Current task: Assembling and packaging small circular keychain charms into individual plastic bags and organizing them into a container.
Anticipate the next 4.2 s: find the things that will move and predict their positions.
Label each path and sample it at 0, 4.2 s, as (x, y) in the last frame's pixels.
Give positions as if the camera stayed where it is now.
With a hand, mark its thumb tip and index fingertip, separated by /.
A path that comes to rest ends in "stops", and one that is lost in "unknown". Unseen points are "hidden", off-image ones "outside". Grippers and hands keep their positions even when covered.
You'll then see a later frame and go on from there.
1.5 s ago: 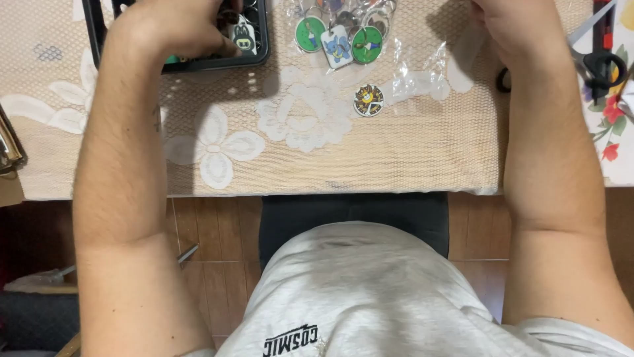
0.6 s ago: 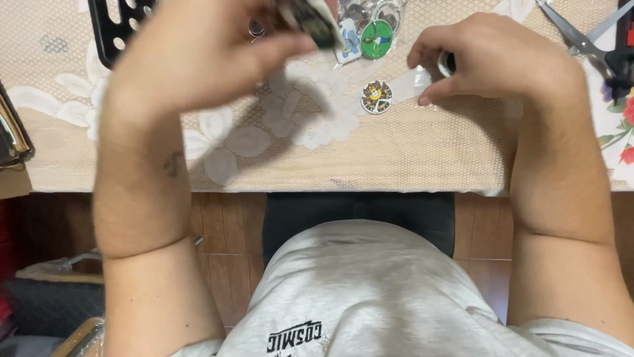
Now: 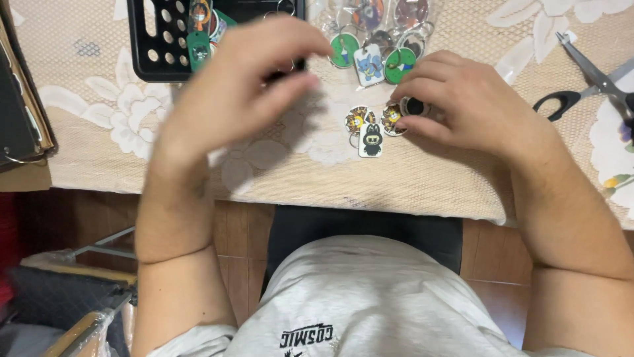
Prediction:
round white charm with black figure: (414, 105) (423, 95)
bunch of assorted printed charms: (205, 35) (371, 178)
left hand: (320, 78)/(326, 51) (388, 197)/(411, 134)

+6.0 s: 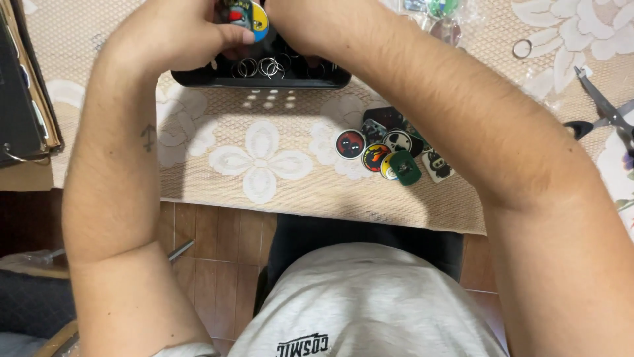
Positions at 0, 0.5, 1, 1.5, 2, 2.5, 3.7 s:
black perforated plastic basket: (263, 55) (263, 55) (263, 55) (263, 55) (263, 55) (273, 46) (478, 79)
colorful tag and blue-yellow charm pair: (245, 20) (315, 135) (357, 135) (415, 135) (434, 124) (428, 124) (428, 124)
left hand: (251, 36)/(247, 38) (316, 140)/(322, 135) (361, 140)/(368, 133) (415, 143)/(428, 135) (447, 138)/(448, 125) (216, 38)/(196, 12) (382, 66)/(388, 84)

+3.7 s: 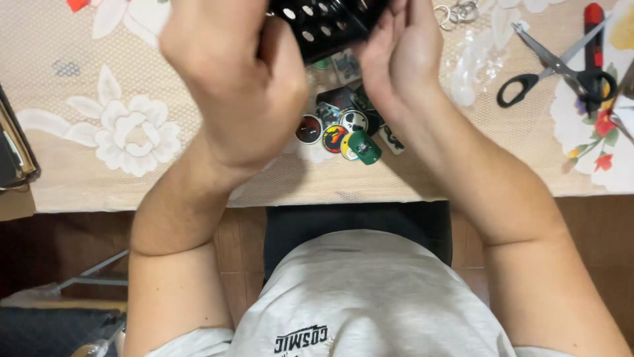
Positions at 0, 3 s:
black perforated plastic basket: (322, 18) (165, 54)
left hand: (253, 26)/(255, 39) (282, 12)/(316, 16)
right hand: outside (347, 20)/outside

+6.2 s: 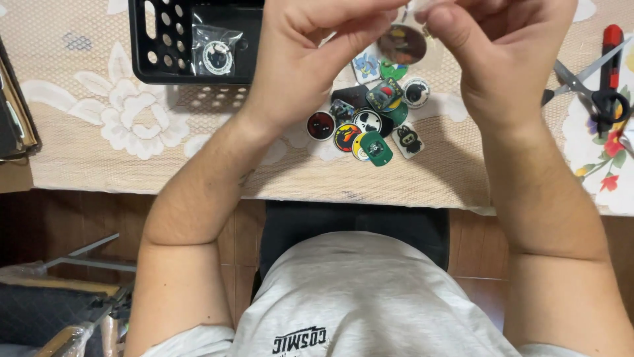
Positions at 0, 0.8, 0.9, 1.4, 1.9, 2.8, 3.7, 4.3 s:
bagged round maroon keychain: (402, 44) (383, 55) (380, 52) (323, 41) (243, 56) (239, 46) stops
bagged round green keychain: (393, 68) (393, 68) (393, 68) (393, 68) (393, 68) (399, 29) outside outside
left hand: (389, 21)/outside (368, 21)/(372, 17) (372, 28)/(368, 29) (326, 7)/(331, 14) (246, 36)/(246, 42) (372, 2)/outside (399, 4)/outside outside
right hand: (428, 9)/(451, 3) (416, 24)/(430, 13) (405, 27)/(427, 18) (367, 10)/(375, 10) outside (402, 2)/outside outside outside

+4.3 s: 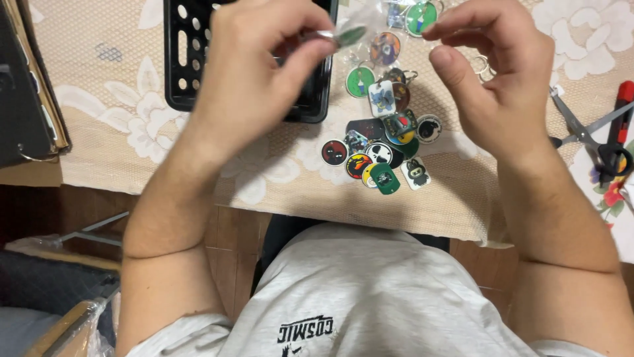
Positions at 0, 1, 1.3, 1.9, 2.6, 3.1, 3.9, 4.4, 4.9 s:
bagged round green keychain: (350, 37) (301, 78) hidden hidden hidden (296, 78) stops
bagged round green keychain: (421, 17) (422, 18) (453, 10) (433, 61) (400, 41) (265, 39) (235, 90) (232, 86) (228, 81)
bagged blue rectangular keychain: (395, 15) (395, 15) (395, 15) (395, 15) (395, 15) (395, 15) (395, 15) (407, 31) (418, 47)
left hand: (331, 42)/(330, 44) (310, 71)/(309, 49) (394, 49)/(393, 45) (435, 38)/outside (396, 29)/(391, 24) (254, 15)/(253, 20) (241, 57)/(239, 39) (343, 31)/(347, 21) (410, 48)/(434, 11)
right hand: (435, 46)/(442, 27) outside outside (472, 44)/(496, 13) (428, 22)/(432, 24) (412, 53)/(426, 18) unknown

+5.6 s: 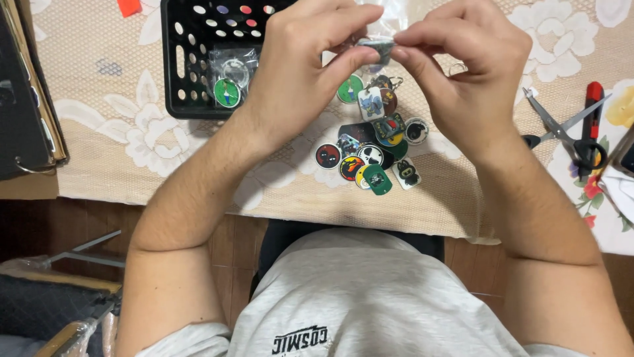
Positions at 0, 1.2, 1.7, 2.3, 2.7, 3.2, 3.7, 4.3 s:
bagged blue rectangular keychain: (376, 50) (271, 74) hidden hidden hidden hidden hidden hidden
bagged round orange-purple keychain: (371, 57) (371, 57) (374, 52) (391, 59) (393, 57) (331, 62) (278, 98) (289, 98)
left hand: (379, 54)/(378, 19) (288, 90)/(280, 64) (366, 48)/(388, 43) (389, 52)/(395, 24) (388, 52)/(398, 22) (326, 45)/(324, 42) (267, 89)/(267, 89) (299, 80)/(290, 69)
right hand: (389, 40)/(401, 34) (384, 31)/(388, 30) (401, 10)/outside (409, 39)/(418, 33) (397, 41)/(415, 32) (376, 41)/(393, 49) (411, 36)/(416, 35) (373, 70)/(376, 41)

